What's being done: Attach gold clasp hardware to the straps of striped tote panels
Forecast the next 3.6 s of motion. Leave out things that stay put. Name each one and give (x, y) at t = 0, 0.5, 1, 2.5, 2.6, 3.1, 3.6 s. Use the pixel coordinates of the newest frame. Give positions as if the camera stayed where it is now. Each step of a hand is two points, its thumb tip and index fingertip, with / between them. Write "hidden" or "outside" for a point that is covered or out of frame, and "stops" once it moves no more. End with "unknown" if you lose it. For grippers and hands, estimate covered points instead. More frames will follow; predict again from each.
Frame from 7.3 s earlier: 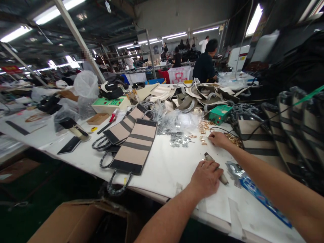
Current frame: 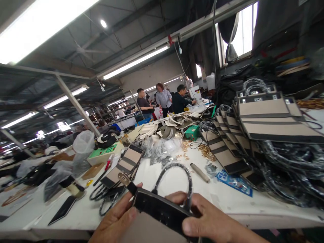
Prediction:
beige striped tote panel with wrapped handle: (154, 231) outside (187, 240) (178, 210) (176, 211) (176, 210) (175, 218)
left hand: (134, 205)/(137, 187) (165, 209)/(169, 197) (194, 204)/(197, 200) unknown
right hand: (187, 229)/(171, 205) outside outside (197, 200)/(195, 203) (198, 202)/(195, 203) stops

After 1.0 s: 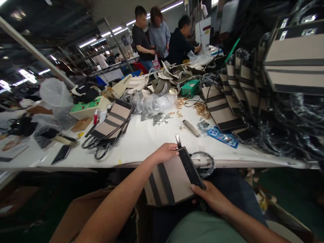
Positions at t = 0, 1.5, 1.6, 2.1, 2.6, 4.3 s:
beige striped tote panel with wrapped handle: (171, 179) (166, 158) (164, 158) (165, 158) (163, 164) (186, 161)
right hand: (191, 184)/(190, 191) (183, 150)/(181, 153) (184, 152)/(181, 152) (185, 152)/(179, 150) (185, 153)/(180, 151) (201, 126)/(200, 127)

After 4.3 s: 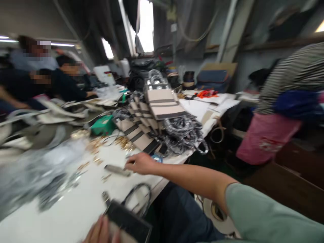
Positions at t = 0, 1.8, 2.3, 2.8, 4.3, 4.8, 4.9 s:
beige striped tote panel with wrapped handle: (124, 228) outside outside outside outside outside outside
square silver backing plate: hidden hidden hidden hidden hidden (129, 162) (126, 195)
left hand: (116, 216)/(117, 210) (103, 233)/(110, 221) (104, 233)/(110, 219) (111, 222)/(113, 217) (110, 220)/(113, 216) (112, 218)/(114, 216) (112, 218)/(115, 216)
right hand: (127, 167)/(128, 168) (115, 213)/(113, 219) (115, 214)/(114, 222) (116, 199)/(115, 200) (138, 159)/(138, 158) (129, 165)/(132, 165) (125, 193)/(130, 193)

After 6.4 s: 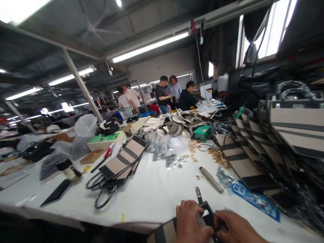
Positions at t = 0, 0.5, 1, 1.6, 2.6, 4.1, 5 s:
beige striped tote panel with wrapped handle: (180, 234) (180, 231) (178, 238) (179, 234) outside (188, 222) outside
grey-handled metal hand tool: (211, 180) (211, 180) (211, 180) (211, 180) (211, 180) (207, 175) (217, 196)
left hand: (213, 238)/(204, 216) (213, 239)/(203, 216) (209, 229)/(205, 217) (207, 229)/(204, 216) (211, 227)/(208, 215) (202, 218)/(205, 215) (207, 216)/(209, 214)
right hand: (223, 236)/(218, 233) (224, 237)/(218, 229) outside/(209, 237) outside/(209, 237) (221, 236)/(213, 235) (206, 175)/(202, 169) (213, 180)/(218, 190)

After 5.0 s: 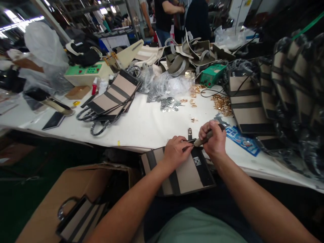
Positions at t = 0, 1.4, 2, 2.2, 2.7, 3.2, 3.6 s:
grey-handled metal hand tool: (209, 136) (204, 135) (204, 135) (197, 136) (192, 138) (194, 137) (204, 134)
left hand: (191, 147)/(192, 146) (191, 143)/(183, 146) stops
right hand: (210, 122)/(211, 131) (199, 126)/(202, 135) (196, 126)/(201, 135) (191, 128)/(197, 137) (183, 136)/(189, 144) (190, 128)/(196, 136) (192, 128)/(197, 136)

